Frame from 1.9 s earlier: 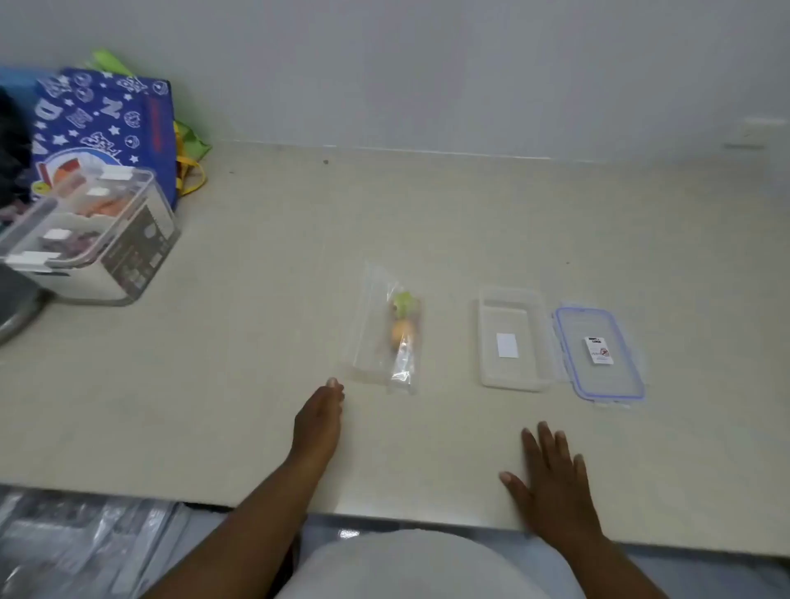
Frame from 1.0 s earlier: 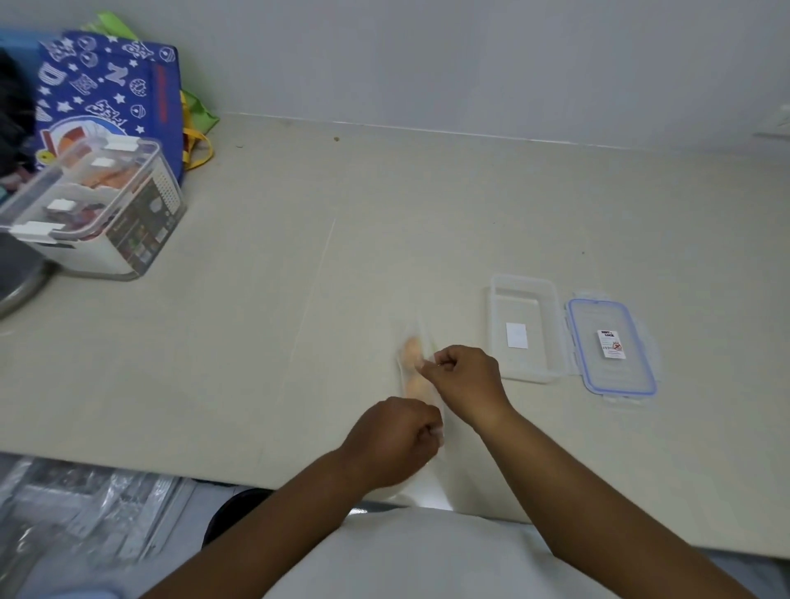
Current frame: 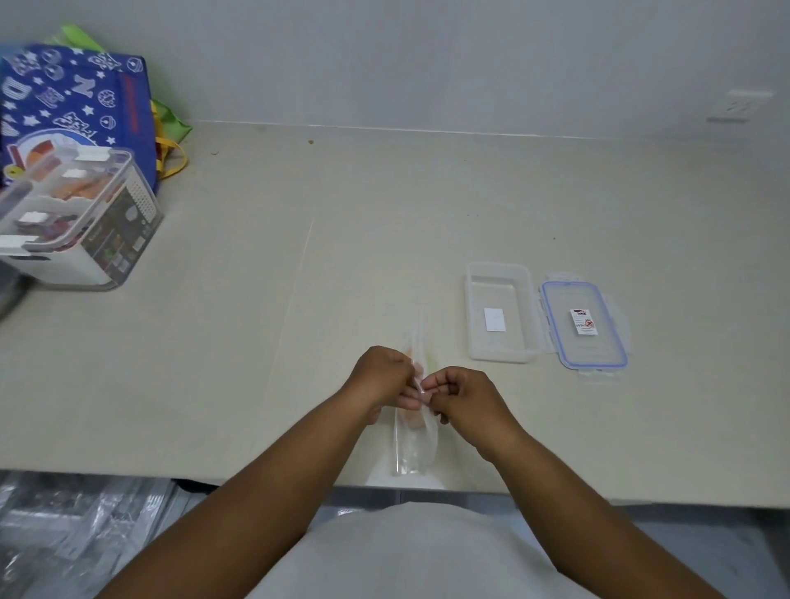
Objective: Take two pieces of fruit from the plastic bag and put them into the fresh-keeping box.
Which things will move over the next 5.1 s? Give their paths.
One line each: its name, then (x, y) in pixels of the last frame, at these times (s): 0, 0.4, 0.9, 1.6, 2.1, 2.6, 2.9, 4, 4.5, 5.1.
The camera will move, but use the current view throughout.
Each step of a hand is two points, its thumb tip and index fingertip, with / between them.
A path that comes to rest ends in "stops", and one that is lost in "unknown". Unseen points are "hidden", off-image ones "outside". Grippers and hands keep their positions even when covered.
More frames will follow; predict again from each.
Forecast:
clear plastic bag: (416, 401) (416, 407) (418, 420) (417, 400) (415, 415) (420, 411) (423, 397) (423, 406) (425, 397) (431, 403)
round orange-brown onion: (415, 414) (415, 414) (414, 429) (415, 405) (418, 407) (427, 365) (494, 311) (491, 327) stops
round green-and-orange onion: (412, 361) (415, 372) (416, 379) (419, 365) (423, 367) (422, 364) (421, 361) (416, 379) (458, 331) (496, 292)
left hand: (406, 372)/(416, 378) (421, 377)/(415, 387) (406, 398)/(411, 399) (364, 368)/(362, 383) (392, 393)/(392, 384) (385, 388)/(387, 384) (392, 376)/(388, 376) (389, 370)/(389, 377) (384, 373)/(384, 381) (389, 385)/(389, 393)
right hand: (427, 398)/(422, 391) (428, 371)/(432, 389) (435, 413)/(435, 403) (486, 382)/(482, 389) (426, 413)/(415, 394) (431, 384)/(418, 337) (481, 323)/(495, 296) (423, 392)/(422, 363) (452, 359)/(454, 306) (488, 304)/(502, 292)

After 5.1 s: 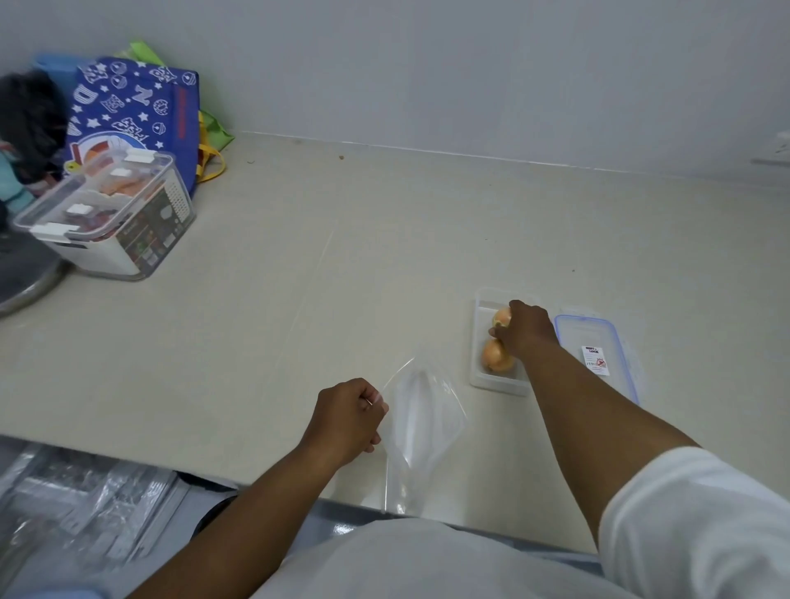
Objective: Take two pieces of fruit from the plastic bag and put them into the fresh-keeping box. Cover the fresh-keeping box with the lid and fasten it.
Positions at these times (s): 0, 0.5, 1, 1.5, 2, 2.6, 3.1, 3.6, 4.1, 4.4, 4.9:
clear plastic bag: (418, 426) (424, 426) (403, 420) (371, 433) (364, 420) (353, 344) (346, 344) stops
clear lid with blue rim: (596, 359) (596, 359) (596, 359) (596, 359) (596, 359) (596, 359) (596, 359) (589, 383) (585, 424) (589, 430) (607, 427)
left hand: (378, 403)/(376, 411) (383, 405)/(382, 413) (372, 396)/(373, 406) (353, 421)/(335, 416) (329, 429)/(313, 394) (321, 386)/(323, 357) (428, 405)/(433, 383) (496, 417)/(508, 380) (544, 459)/(544, 430) (559, 436)/(528, 428) (563, 427)/(551, 413)
right hand: (494, 331)/(510, 321) (490, 333)/(500, 320) (427, 388)/(415, 341) (381, 435)/(385, 394) (375, 505)/(387, 442) (355, 405)/(366, 358) (515, 421)/(534, 396) (567, 461)/(597, 427) (609, 480)/(636, 465) (624, 458)/(650, 458) (626, 468)/(654, 472)

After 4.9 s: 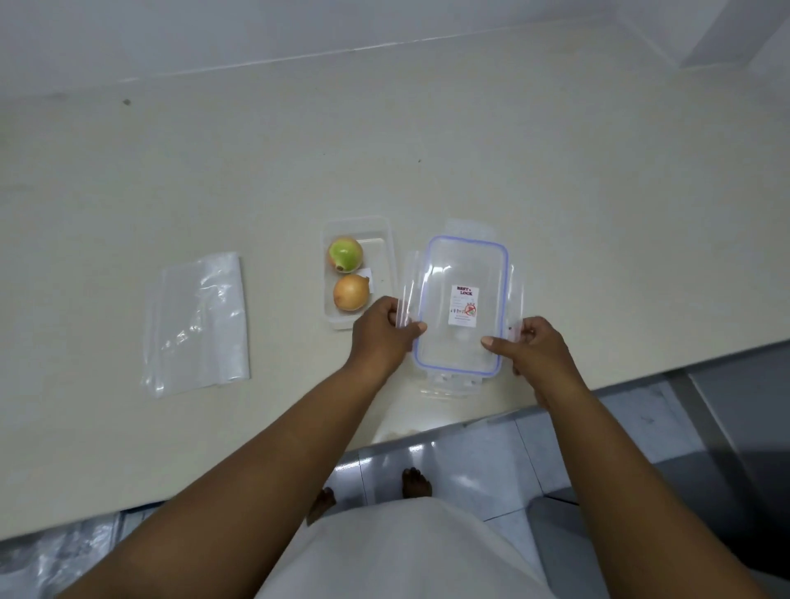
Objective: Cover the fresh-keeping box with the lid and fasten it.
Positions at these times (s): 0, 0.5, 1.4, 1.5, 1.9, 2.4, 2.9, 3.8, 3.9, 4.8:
round orange-brown onion: (352, 293) (352, 293) (352, 293) (352, 293) (352, 293) (352, 293) (352, 293) (342, 328) (341, 342) (346, 351)
round green-and-orange onion: (344, 254) (344, 254) (344, 254) (344, 254) (344, 254) (344, 254) (344, 254) (307, 299) (302, 327) (287, 363)
clear plastic food box: (359, 272) (359, 272) (359, 272) (359, 272) (359, 272) (359, 272) (359, 272) (340, 320) (340, 333) (330, 346)
clear lid with blue rim: (462, 306) (367, 266) (358, 268) (359, 266) (363, 270) (361, 265) (359, 264) (344, 312) (342, 325) (332, 335)
left hand: (417, 324)/(404, 315) (337, 282)/(310, 271) (329, 279)/(305, 270) (330, 277)/(305, 270) (336, 282)/(309, 274) (336, 277)/(300, 265) (340, 276)/(316, 276) (320, 343)/(309, 357) (294, 327)/(280, 337) (273, 348)/(253, 356)
right hand: (477, 338)/(504, 331) (391, 273)/(413, 242) (381, 269)/(395, 244) (383, 266)/(396, 243) (386, 268)/(401, 243) (383, 265)/(400, 243) (376, 265)/(399, 265) (355, 286)/(347, 282) (346, 295)/(335, 288) (377, 322)/(397, 340)

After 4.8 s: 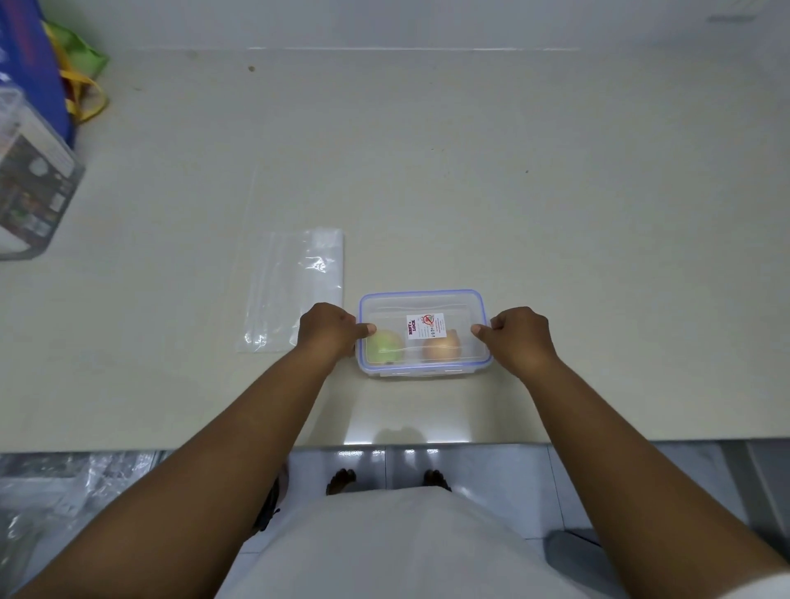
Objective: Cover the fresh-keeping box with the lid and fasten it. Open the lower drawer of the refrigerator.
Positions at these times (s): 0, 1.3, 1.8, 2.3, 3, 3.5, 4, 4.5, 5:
clear plastic food box: (425, 338) (421, 331) (440, 333) stops
clear lid with blue rim: (425, 329) (423, 320) (441, 315) stops
left hand: (374, 329)/(354, 334) (369, 315)/(357, 319) (394, 340)/(388, 325) outside/(730, 598) outside outside outside outside unknown
right hand: (477, 325)/(496, 347) (482, 323)/(483, 345) (522, 451)/(523, 452) outside unknown

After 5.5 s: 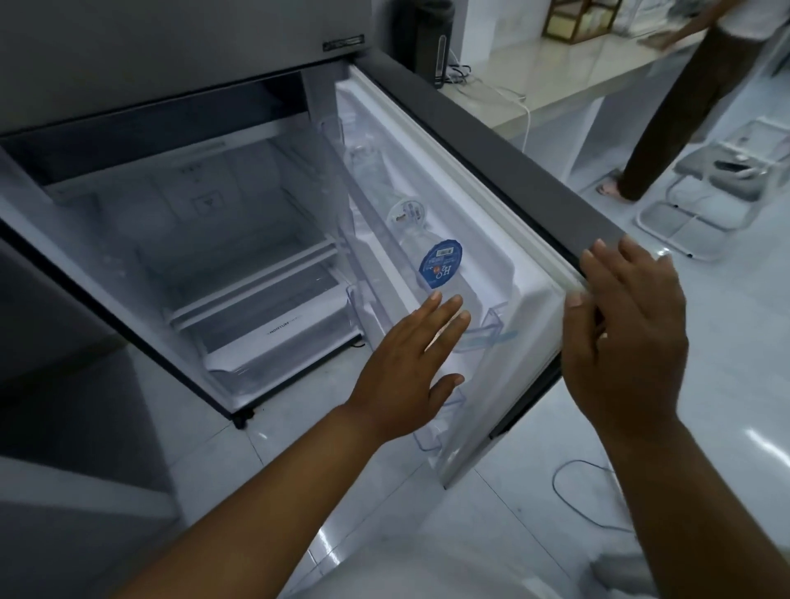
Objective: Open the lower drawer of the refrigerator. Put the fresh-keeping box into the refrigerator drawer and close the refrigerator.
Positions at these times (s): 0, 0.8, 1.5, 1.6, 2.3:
round orange-brown onion: outside outside outside outside (27, 502)
clear plastic food box: outside outside outside outside (28, 529)
clear lid with blue rim: outside outside outside outside (27, 526)
grey lower refrigerator door: (444, 278) (377, 330) stops
left hand: (461, 370)/(460, 309) outside outside outside outside
right hand: (584, 289)/(591, 257) outside outside outside (58, 459)/(51, 445)

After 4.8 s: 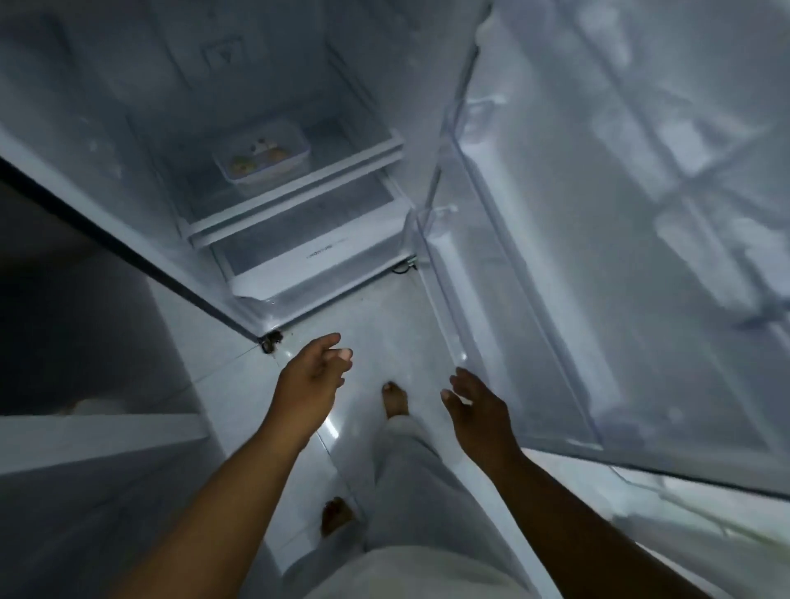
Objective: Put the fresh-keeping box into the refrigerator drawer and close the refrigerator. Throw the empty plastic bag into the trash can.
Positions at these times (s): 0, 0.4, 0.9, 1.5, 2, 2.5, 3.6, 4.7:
grey lower refrigerator door: (617, 247) (617, 247) (626, 233) (552, 240) (368, 207) (301, 138) (109, 92) hidden
left hand: (345, 353)/(343, 336) (702, 438)/(680, 356) outside (518, 475)/(508, 402) (24, 489)/(25, 366) outside outside outside
right hand: (442, 393)/(452, 374) (714, 514)/(700, 510) outside outside outside/(66, 498) outside outside outside

